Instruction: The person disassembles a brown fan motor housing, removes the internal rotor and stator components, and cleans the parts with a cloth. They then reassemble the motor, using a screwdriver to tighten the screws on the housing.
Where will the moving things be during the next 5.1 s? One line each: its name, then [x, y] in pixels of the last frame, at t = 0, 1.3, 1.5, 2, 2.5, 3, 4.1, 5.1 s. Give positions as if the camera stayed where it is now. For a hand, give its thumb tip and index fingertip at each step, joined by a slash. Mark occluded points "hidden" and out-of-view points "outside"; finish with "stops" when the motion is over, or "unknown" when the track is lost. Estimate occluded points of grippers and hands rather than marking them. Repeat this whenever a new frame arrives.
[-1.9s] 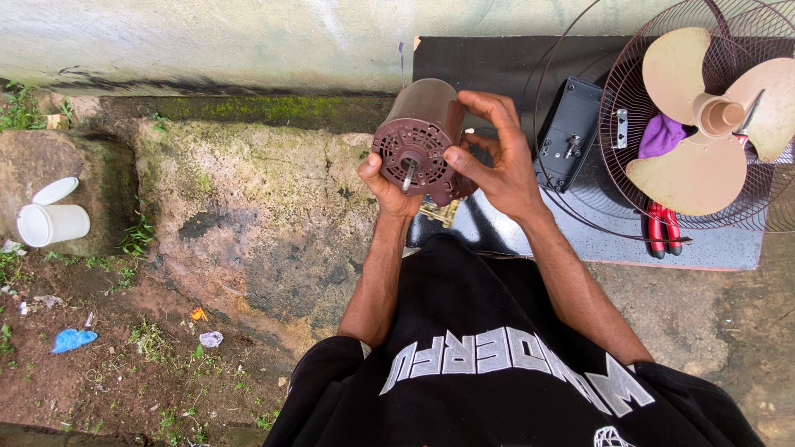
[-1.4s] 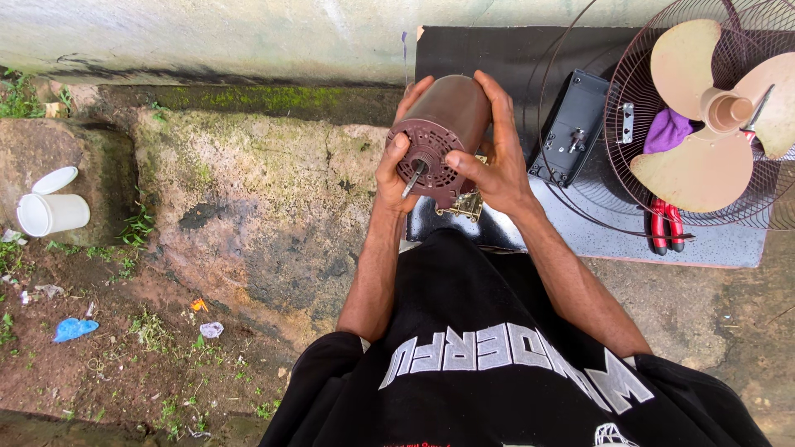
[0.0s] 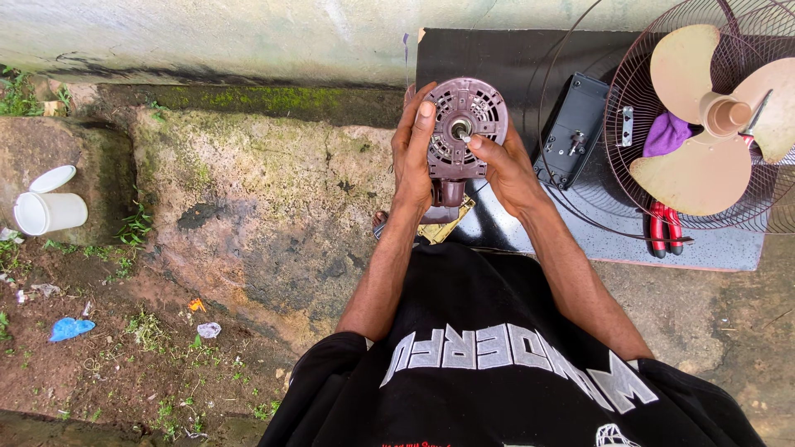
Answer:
brown fan motor assembly with bracket and wired circuit board: [462, 130] [456, 128] [464, 127] [458, 126] [459, 126] [455, 126] [426, 133] [436, 131]
left hand: [424, 108]/[432, 86] [432, 118]/[414, 88] [446, 126]/[421, 83] [435, 112]/[419, 81] [431, 112]/[416, 81] [428, 113]/[412, 86] [390, 121]/[413, 90] [402, 119]/[412, 78]
right hand: [474, 142]/[477, 107] [437, 173]/[465, 120] [446, 173]/[466, 120] [439, 171]/[463, 121] [437, 172]/[461, 122] [439, 171]/[463, 120] [433, 175]/[478, 97] [468, 173]/[475, 95]

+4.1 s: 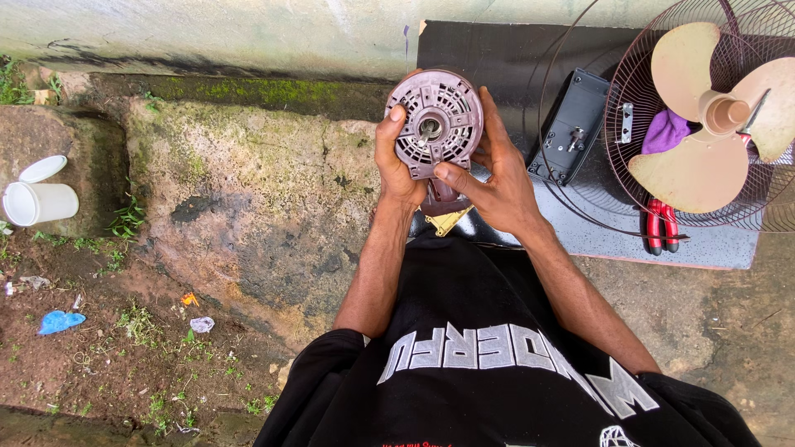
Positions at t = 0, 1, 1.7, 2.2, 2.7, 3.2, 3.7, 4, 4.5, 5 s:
brown fan motor assembly with bracket and wired circuit board: [432, 127] [442, 126] [446, 125] [459, 116] [480, 119] [511, 115] [521, 110] stops
left hand: [396, 113]/[419, 82] [408, 111]/[418, 70] [410, 109]/[422, 71] [417, 111]/[413, 80] [449, 117]/[429, 88] [415, 89]/[412, 62] [487, 155]/[478, 73] [512, 163]/[499, 81] [518, 166]/[508, 85] [501, 163]/[499, 78]
right hand: [439, 170]/[486, 91] [473, 169]/[483, 89] [462, 167]/[489, 91] [469, 142]/[474, 104] [484, 144]/[527, 97] [566, 131]/[530, 110] [592, 103]/[530, 80] [581, 96]/[521, 84] [563, 111]/[509, 99] [562, 107]/[495, 101]

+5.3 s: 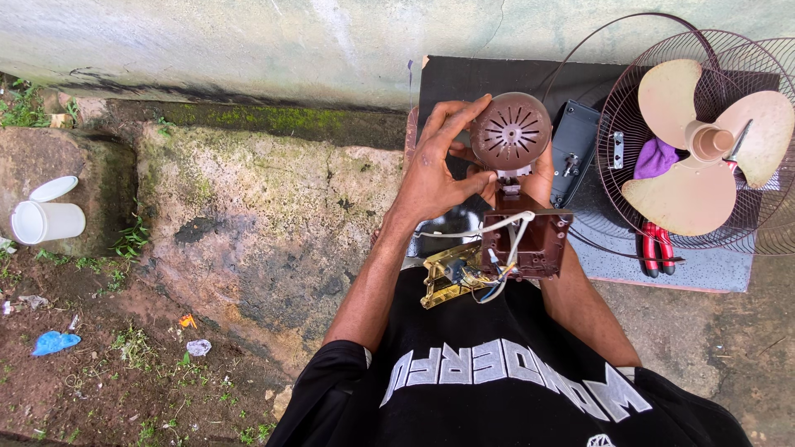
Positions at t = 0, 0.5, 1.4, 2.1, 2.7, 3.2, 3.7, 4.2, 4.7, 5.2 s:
brown fan motor assembly with bracket and wired circuit board: [512, 134] [511, 141] [491, 144] [464, 139] [470, 138] [466, 145] [466, 150] [460, 151] [457, 154] [449, 155]
left hand: [495, 180]/[491, 103] [493, 192]/[490, 106] [474, 147]/[455, 113] [417, 117]/[439, 115] [424, 115]/[448, 115] [427, 119]/[450, 119] [422, 123]/[440, 120] [420, 128]/[435, 125] [415, 126]/[442, 124] [411, 130]/[451, 127]
right hand: [554, 131]/[494, 121] [568, 132]/[498, 121] [548, 143]/[517, 130] [461, 161]/[514, 98] [446, 168]/[512, 112] [458, 184]/[501, 121] [448, 181]/[508, 126] [453, 189]/[500, 131] [436, 188]/[494, 131] [422, 195]/[489, 122]

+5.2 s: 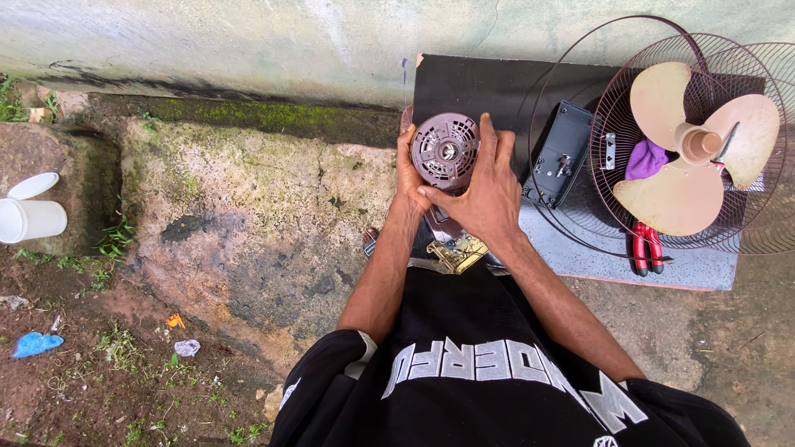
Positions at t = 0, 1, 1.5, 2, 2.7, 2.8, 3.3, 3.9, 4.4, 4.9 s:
brown fan motor assembly with bracket and wired circuit board: [447, 151] [458, 151] [451, 158] [449, 160] [448, 184] [446, 183] [440, 187] [459, 154] [440, 146] [432, 149]
left hand: [408, 125]/[449, 123] [420, 125]/[441, 125] [423, 121]/[440, 123] [428, 122]/[446, 127] [447, 136]/[462, 154] [450, 133]/[461, 154] [454, 137]/[459, 154] [425, 120]/[450, 126] [394, 120]/[416, 106] [394, 123]/[428, 118]
right hand: [421, 191]/[489, 118] [442, 181]/[491, 114] [461, 210]/[437, 136] [457, 203]/[437, 154] [450, 211]/[442, 199] [449, 209]/[443, 197] [458, 198]/[445, 192] [467, 177]/[500, 132] [427, 178]/[465, 161] [449, 176]/[456, 168]

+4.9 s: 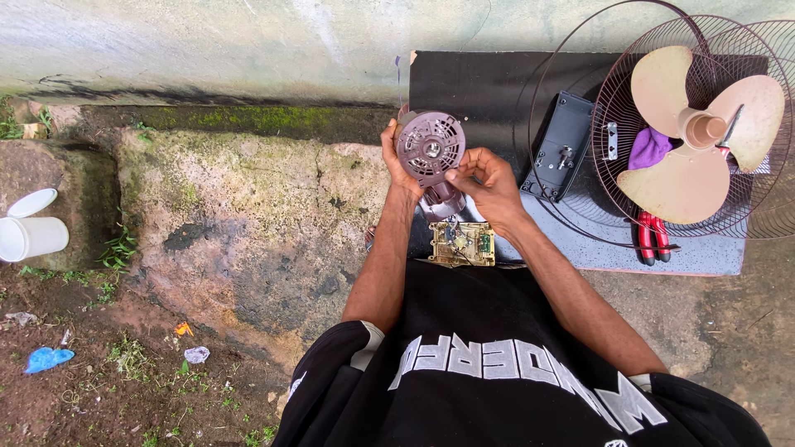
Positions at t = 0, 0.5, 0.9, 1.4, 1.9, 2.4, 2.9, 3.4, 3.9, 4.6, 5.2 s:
brown fan motor assembly with bracket and wired circuit board: [430, 148] [443, 142] [451, 128] [450, 127] [424, 145] [424, 143] [424, 150] [424, 151] [432, 138] [442, 147] [451, 150]
left hand: [390, 123]/[424, 115] [397, 126]/[424, 114] [413, 127]/[435, 133] [398, 129]/[425, 144] [378, 122]/[416, 111] [382, 118]/[422, 110] [388, 116]/[422, 112] [388, 115]/[421, 112] [383, 120]/[417, 105] [418, 147]/[409, 111] [427, 144]/[425, 115]
right hand: [448, 175]/[456, 166] [432, 179]/[470, 156] [444, 160]/[481, 137] [450, 161]/[485, 130] [418, 189]/[462, 125] [409, 185]/[426, 97] [406, 190]/[425, 103] [410, 190]/[427, 104] [414, 184]/[440, 93] [456, 122]/[449, 93] [464, 127]/[450, 107]

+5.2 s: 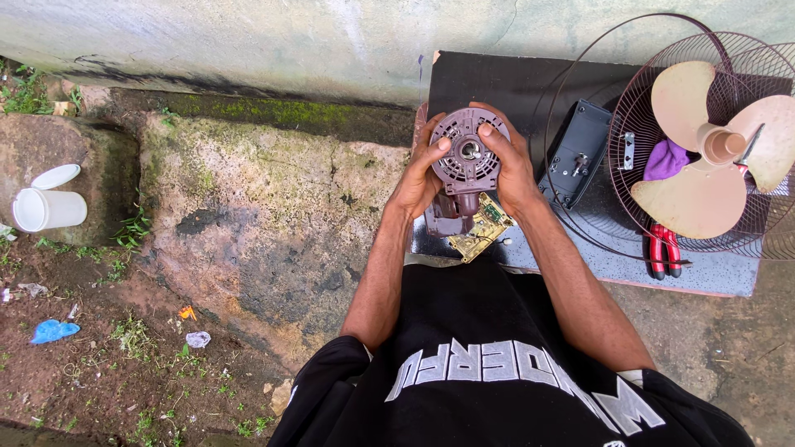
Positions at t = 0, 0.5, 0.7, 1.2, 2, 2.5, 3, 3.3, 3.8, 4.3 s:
brown fan motor assembly with bracket and wired circuit board: [468, 150] [458, 148] [436, 141] [423, 136] [428, 127] [427, 131] [430, 124] [435, 114] [440, 116] [458, 116]
left hand: [445, 142]/[444, 114] [435, 141]/[438, 118] [415, 137]/[439, 131] [400, 133]/[426, 126] [405, 121]/[428, 117] [406, 125]/[425, 121] [409, 118]/[431, 114] [413, 110]/[437, 103] [421, 111]/[442, 105] [438, 107]/[453, 104]
right hand: [483, 128]/[471, 108] [513, 119]/[482, 108] [519, 128]/[519, 123] [489, 132]/[492, 123] [497, 125]/[498, 122] [493, 111]/[493, 107] [501, 193]/[505, 183] [487, 223]/[491, 206] [511, 209]/[517, 195] [546, 210]/[557, 192]

